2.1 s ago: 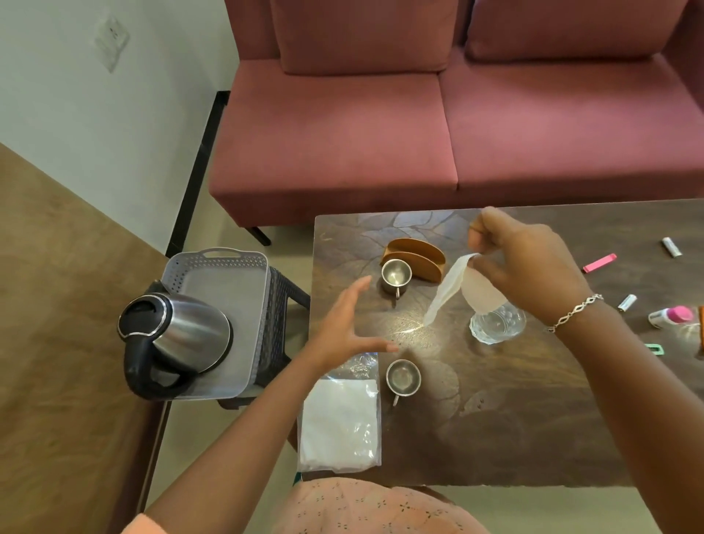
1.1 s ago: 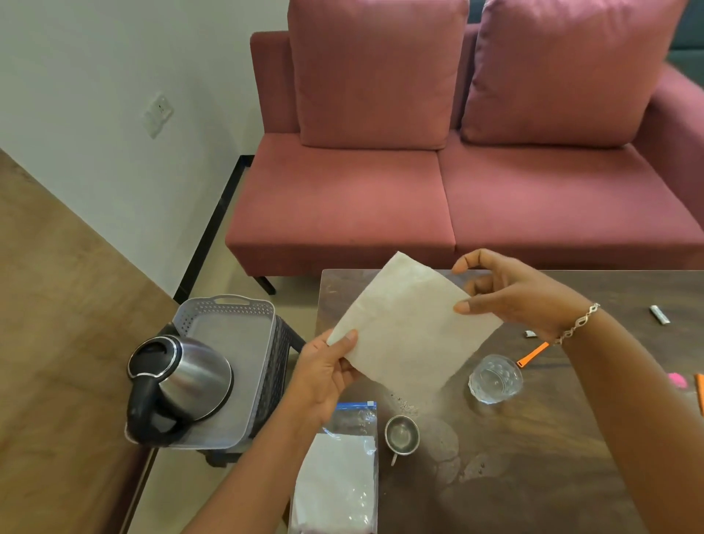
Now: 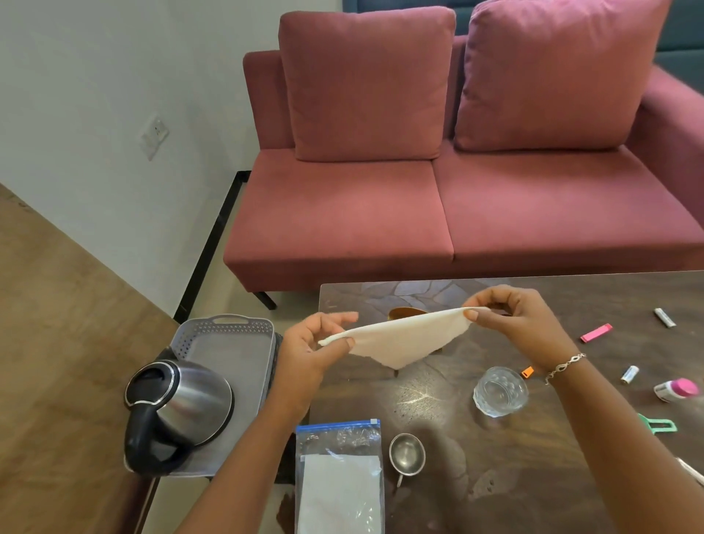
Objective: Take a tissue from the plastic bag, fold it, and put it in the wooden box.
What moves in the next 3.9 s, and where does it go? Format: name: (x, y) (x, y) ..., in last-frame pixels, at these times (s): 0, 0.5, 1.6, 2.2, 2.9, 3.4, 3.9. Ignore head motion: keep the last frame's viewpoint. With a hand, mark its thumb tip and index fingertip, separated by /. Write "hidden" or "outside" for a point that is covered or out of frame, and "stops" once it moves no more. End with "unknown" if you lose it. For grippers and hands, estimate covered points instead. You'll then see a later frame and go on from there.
white paper tissue: (399, 336) (410, 323) (415, 309) (405, 325) (414, 311) (405, 377) (412, 402)
wooden tissue holder: (405, 314) (405, 314) (405, 314) (412, 325) (416, 308) (407, 374) (413, 405)
left hand: (355, 340)/(347, 343) (360, 325)/(372, 311) (387, 390)/(382, 345) (388, 380)/(382, 343) (399, 379)/(385, 332) (389, 368)/(375, 365) (390, 382)/(379, 387)
right hand: (465, 314)/(465, 311) (486, 336)/(414, 348) (442, 300)/(432, 299) (417, 320)/(418, 311) (438, 312)/(433, 299) (438, 374)/(420, 353) (440, 400)/(424, 383)

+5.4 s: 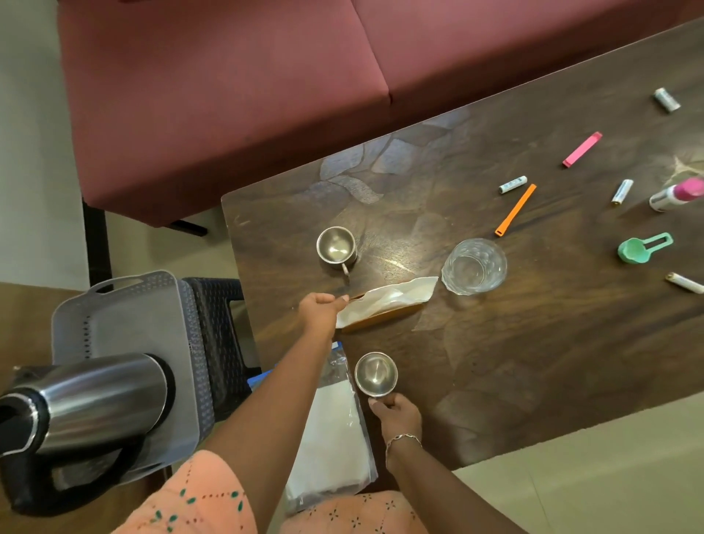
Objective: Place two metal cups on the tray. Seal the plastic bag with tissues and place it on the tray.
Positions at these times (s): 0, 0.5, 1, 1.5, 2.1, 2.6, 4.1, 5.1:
small steel cup: (337, 246) (336, 246) (270, 257) (29, 291) (59, 315) (78, 320) (67, 333) (67, 333)
small steel cup: (376, 374) (382, 378) (351, 352) (175, 303) (108, 302) (112, 309) (96, 324) (96, 324)
clear zip bag of tissues: (328, 432) (328, 432) (328, 432) (328, 432) (328, 432) (328, 432) (327, 426) (109, 367)
left hand: (348, 297)/(337, 300) (355, 267)/(351, 270) (285, 284)/(286, 281) (26, 333)/(24, 331) (71, 343)/(73, 341) (98, 342)/(90, 343) (264, 393)/(266, 398) outside
right hand: (365, 401)/(372, 405) (393, 405)/(385, 415) (367, 381)/(357, 393) (195, 329)/(177, 341) (133, 324)/(116, 329) (132, 335)/(119, 334) (347, 364)/(340, 360) (209, 311)/(214, 326)

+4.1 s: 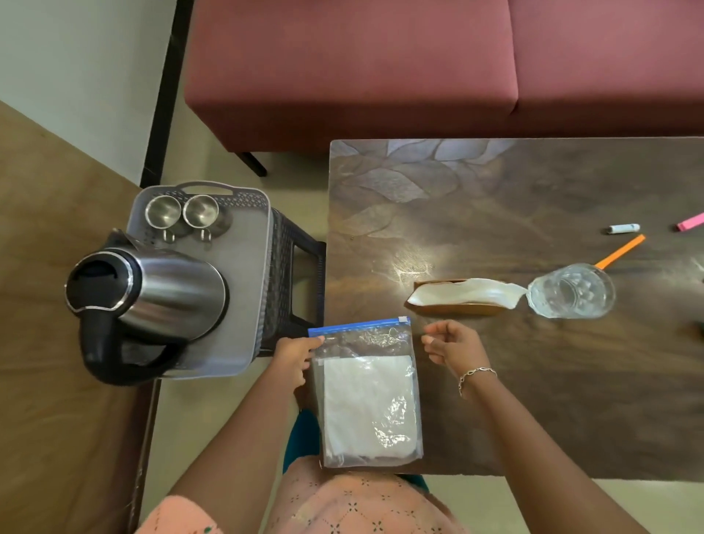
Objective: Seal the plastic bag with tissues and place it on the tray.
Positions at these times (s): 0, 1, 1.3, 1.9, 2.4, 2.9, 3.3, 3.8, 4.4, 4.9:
clear zip bag of tissues: (367, 394) (382, 239) (436, 256) (484, 283) (650, 355) (600, 322) (622, 305) (644, 269) (604, 214) (507, 259)
left hand: (327, 342)/(320, 347) (176, 139)/(186, 129) unknown
right hand: (425, 341)/(425, 334) (477, 226)/(499, 241) (625, 182)/(693, 257) outside/(658, 216) unknown

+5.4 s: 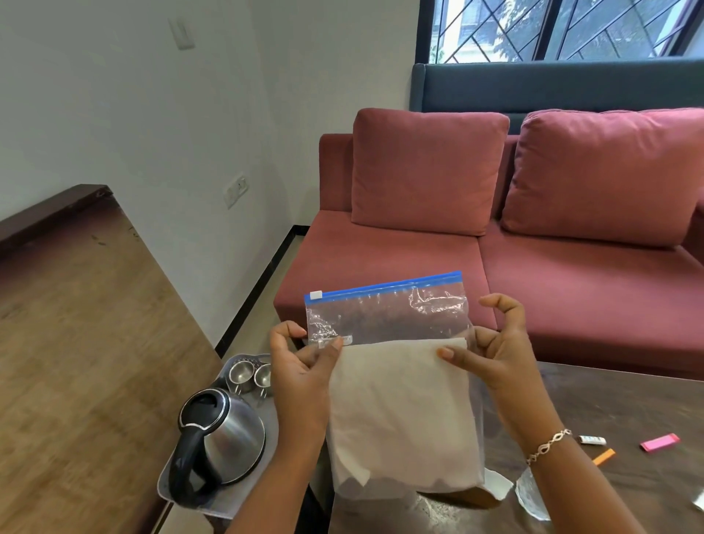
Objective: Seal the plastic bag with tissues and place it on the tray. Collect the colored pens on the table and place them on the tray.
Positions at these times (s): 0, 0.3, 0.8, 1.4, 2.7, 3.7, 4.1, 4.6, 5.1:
clear zip bag of tissues: (398, 391) (404, 375) (385, 378) (298, 352) (241, 392) (246, 392) (253, 394) stops
left hand: (340, 337)/(314, 332) (373, 372)/(356, 322) (337, 350)/(341, 339) (253, 329)/(260, 326) (240, 373)/(240, 385) (228, 372)/(230, 375) (234, 369)/(240, 351) (362, 490)/(343, 446) outside/(514, 505)
right hand: (437, 354)/(469, 307) (443, 347)/(440, 329) (432, 352)/(433, 346) (333, 349)/(336, 342) (254, 399)/(248, 388) (257, 375)/(259, 379) (298, 385)/(310, 376) (442, 485)/(456, 442) outside

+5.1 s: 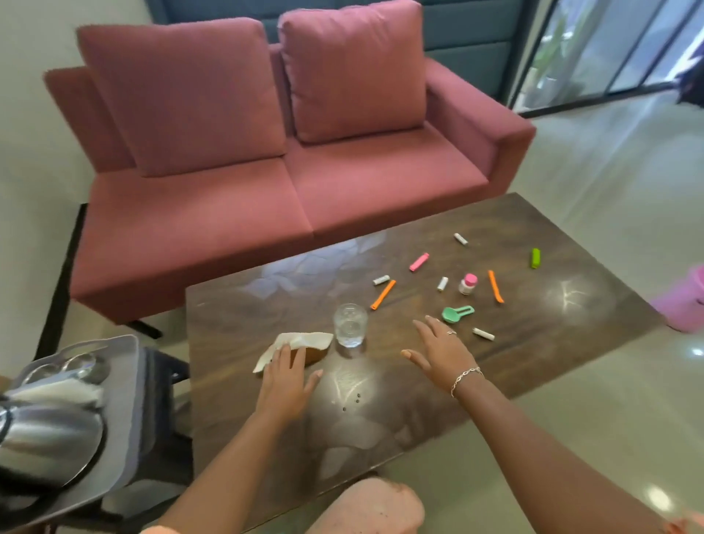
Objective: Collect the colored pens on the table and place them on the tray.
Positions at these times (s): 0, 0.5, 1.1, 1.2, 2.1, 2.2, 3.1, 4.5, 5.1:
orange pen-like clip: (383, 294) (383, 294) (383, 294) (383, 294) (387, 288) (387, 289) (368, 307) hidden (107, 450)
orange pen-like clip: (496, 286) (496, 286) (496, 286) (496, 286) (494, 287) (495, 289) (439, 268) (115, 454) (127, 451)
left hand: (319, 364)/(302, 341) (382, 341)/(367, 323) (396, 326)/(380, 317) (398, 327)/(382, 320) (386, 291)/(378, 289) (385, 292)/(376, 288) (361, 312)/(363, 306) (104, 454)/(106, 458) (95, 475)/(110, 466)
right hand: (404, 345)/(416, 314) (460, 326)/(467, 306) (483, 309)/(487, 300) (489, 305)/(492, 299) (487, 284)/(497, 283) (489, 287)/(496, 286) (442, 275)/(440, 272) (105, 443)/(109, 445) (127, 410)/(120, 420)

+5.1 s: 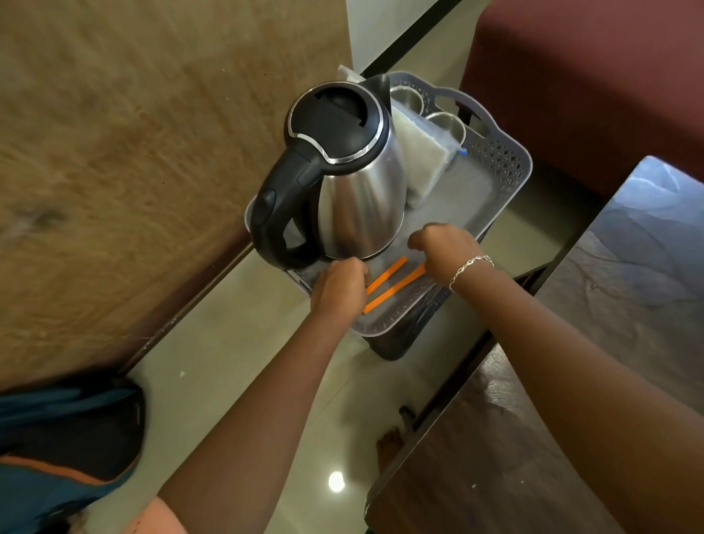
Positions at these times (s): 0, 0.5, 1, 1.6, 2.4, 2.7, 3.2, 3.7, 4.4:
left hand: (354, 283)/(368, 284) (361, 283)/(374, 284) (544, 367)/(533, 335) outside outside outside outside outside outside
right hand: (436, 253)/(416, 248) (435, 254)/(410, 232) (664, 399)/(658, 336) outside outside outside outside outside outside

